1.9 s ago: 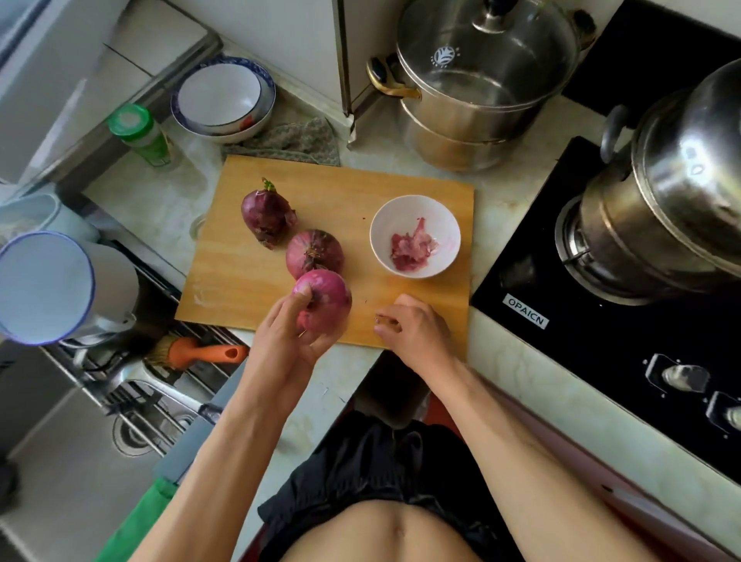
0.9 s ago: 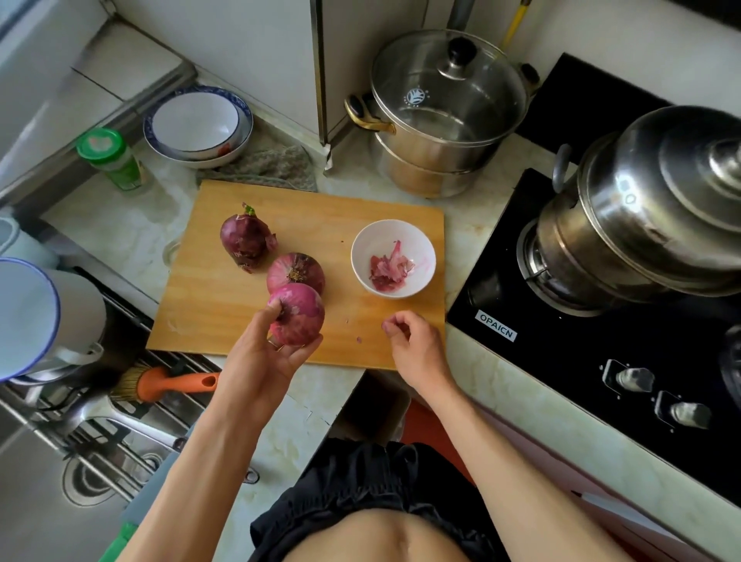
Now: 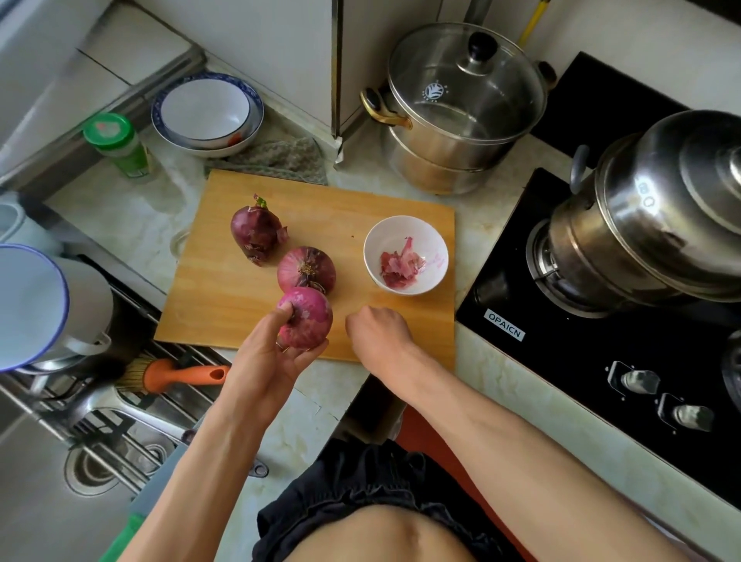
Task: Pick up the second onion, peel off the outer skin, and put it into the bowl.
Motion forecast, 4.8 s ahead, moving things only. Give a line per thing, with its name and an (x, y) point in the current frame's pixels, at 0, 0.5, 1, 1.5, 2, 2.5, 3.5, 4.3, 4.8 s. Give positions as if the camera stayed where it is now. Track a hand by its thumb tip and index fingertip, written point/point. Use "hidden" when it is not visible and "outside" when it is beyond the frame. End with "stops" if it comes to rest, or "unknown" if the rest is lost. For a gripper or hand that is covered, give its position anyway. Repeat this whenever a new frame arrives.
partly peeled red onion: (304, 317) (299, 317) (306, 321) (303, 326) (304, 337) (303, 334) (291, 364) (303, 351) (346, 272)
left hand: (294, 306)/(304, 304) (289, 305)/(299, 305) (299, 308)/(306, 308) (292, 314)/(300, 315) (296, 327)/(302, 326) (294, 325)/(299, 325) (282, 356)/(287, 353) (293, 342)/(301, 337) (340, 258)/(341, 258)
right hand: (371, 325)/(359, 327) (370, 336)/(379, 341) (369, 328)/(365, 322) (378, 338)/(378, 338) (384, 321)/(385, 327) (369, 360)/(373, 339) (373, 361)/(374, 352) (382, 338)/(382, 339) (421, 253)/(416, 261)

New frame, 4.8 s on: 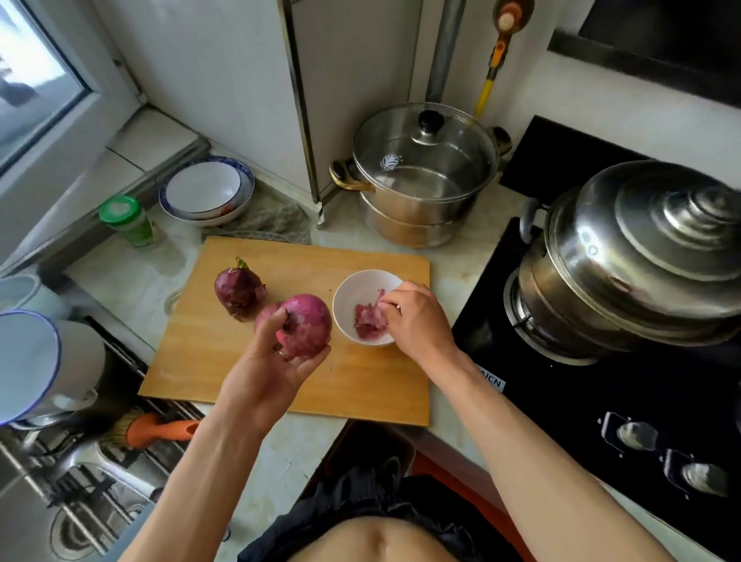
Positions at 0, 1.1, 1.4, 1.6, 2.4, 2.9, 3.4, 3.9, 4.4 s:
partly peeled red onion: (303, 324) (361, 290) (358, 291) (360, 286) (359, 289) (366, 290) (346, 288) (352, 293) (358, 287)
left hand: (292, 313)/(303, 312) (352, 266)/(366, 282) (353, 266)/(363, 282) (358, 262)/(366, 278) (358, 265)/(365, 281) (362, 266)/(373, 280) (342, 267)/(353, 284) (343, 266)/(362, 289) (352, 276)/(373, 291)
right hand: (385, 304)/(382, 312) (378, 286)/(380, 257) (375, 284)/(373, 258) (378, 280)/(375, 259) (377, 286)/(379, 273) (390, 277)/(384, 272) (396, 283)/(396, 281) (379, 284)/(375, 269) (369, 291)/(376, 262)

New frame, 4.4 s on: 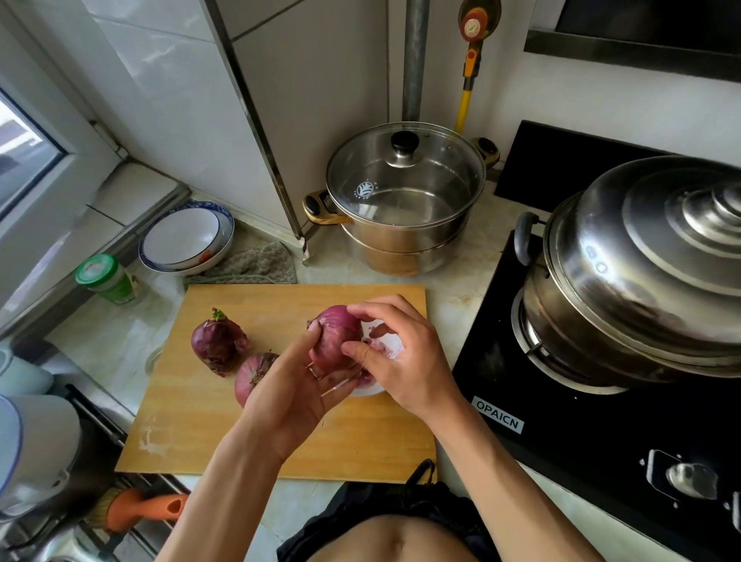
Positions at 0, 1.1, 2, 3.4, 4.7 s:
left hand: (324, 326)/(355, 337) (334, 329)/(359, 333) (330, 321)/(330, 322) (335, 335)/(336, 328) (337, 331)/(336, 328)

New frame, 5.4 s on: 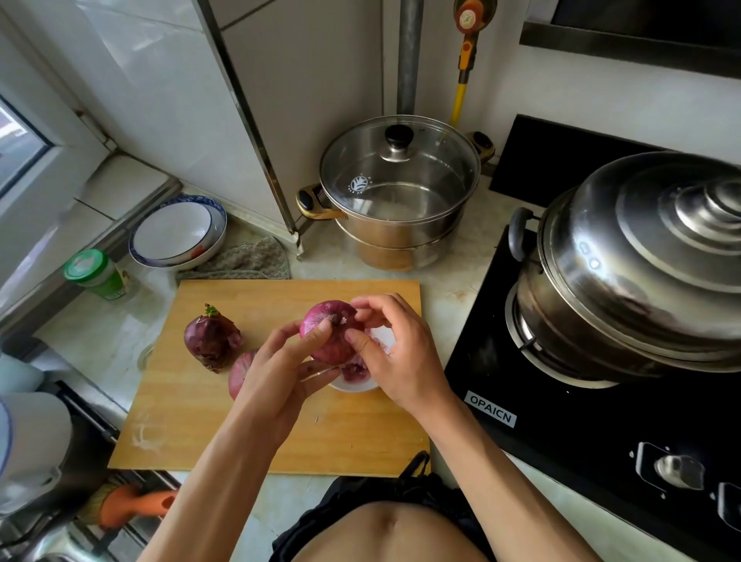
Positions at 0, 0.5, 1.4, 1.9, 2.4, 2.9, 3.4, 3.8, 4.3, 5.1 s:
partly peeled red onion: (331, 331) (335, 316) (336, 315) (324, 319) (334, 320) (341, 319) (341, 323) (341, 321) (338, 319) (334, 317)
left hand: (328, 324)/(326, 320) (318, 310)/(318, 307) (314, 294)/(340, 298) (304, 292)/(342, 305) (309, 292)/(347, 304) (321, 300)/(347, 301) (334, 310)/(353, 304) (332, 307)/(351, 306) (326, 306)/(349, 305) (318, 317)/(345, 300)
right hand: (349, 327)/(355, 303) (365, 301)/(354, 292) (348, 320)/(360, 281) (334, 331)/(346, 303) (339, 340)/(357, 293) (343, 349)/(362, 297) (337, 362)/(360, 298) (334, 360)/(361, 297) (333, 357)/(360, 298) (352, 323)/(356, 289)

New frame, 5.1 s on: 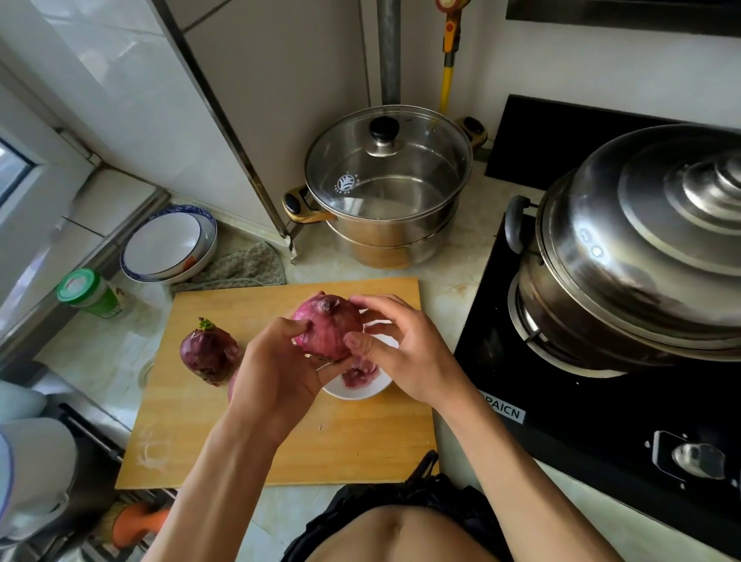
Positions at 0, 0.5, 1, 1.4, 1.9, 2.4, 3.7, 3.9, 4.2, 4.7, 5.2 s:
partly peeled red onion: (326, 327) (324, 331) (322, 332) (325, 330) (324, 336) (323, 338) (313, 352) stops
left hand: (309, 328)/(338, 306) (313, 328)/(332, 305) (312, 330)/(332, 308) (314, 329)/(335, 306) (308, 332)/(338, 316) (308, 328)/(342, 317) (299, 348)/(325, 330) (301, 346)/(326, 326) (299, 346)/(324, 326) (298, 349)/(323, 328) (300, 343)/(316, 326)
right hand: (344, 333)/(348, 295) (337, 342)/(354, 310) (337, 346)/(353, 322) (357, 322)/(357, 305) (361, 322)/(357, 317) (367, 314)/(364, 316) (336, 341)/(343, 316) (334, 340)/(341, 321) (336, 343)/(338, 327) (344, 344)/(344, 336) (344, 346)/(348, 334)

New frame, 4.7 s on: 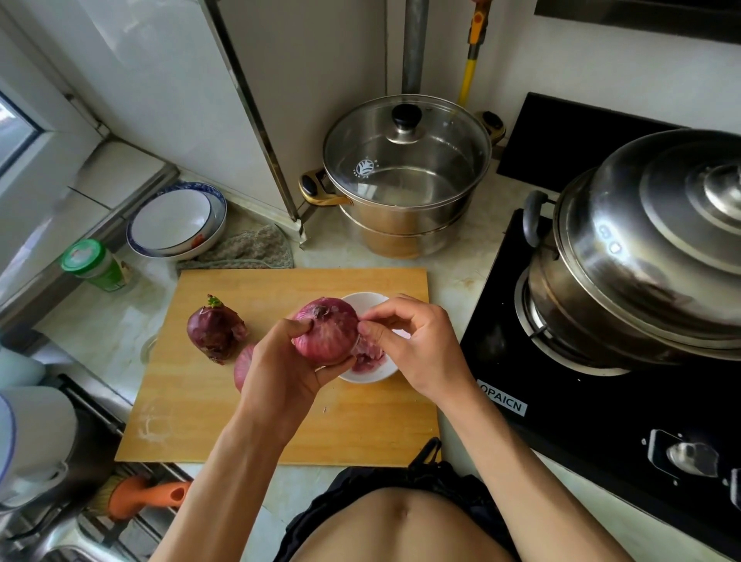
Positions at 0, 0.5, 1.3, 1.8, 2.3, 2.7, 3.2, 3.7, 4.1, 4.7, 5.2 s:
partly peeled red onion: (325, 330) (326, 329) (327, 325) (325, 324) (318, 326) (320, 334) (335, 323) (333, 331) (338, 324) stops
left hand: (315, 327)/(337, 309) (315, 322)/(331, 307) (316, 319)/(332, 302) (319, 318)/(336, 303) (313, 322)/(329, 306) (299, 326)/(334, 318) (322, 324)/(346, 314) (310, 322)/(358, 316) (322, 319)/(356, 310) (327, 317)/(363, 311) (326, 313)/(363, 309)
right hand: (359, 325)/(359, 318) (358, 328)/(364, 316) (363, 322)/(366, 307) (367, 315)/(363, 317) (375, 319)/(373, 323) (378, 324)/(372, 324) (351, 328)/(360, 298) (343, 339)/(354, 287) (357, 328)/(356, 279) (356, 326)/(357, 289) (360, 323)/(362, 279)

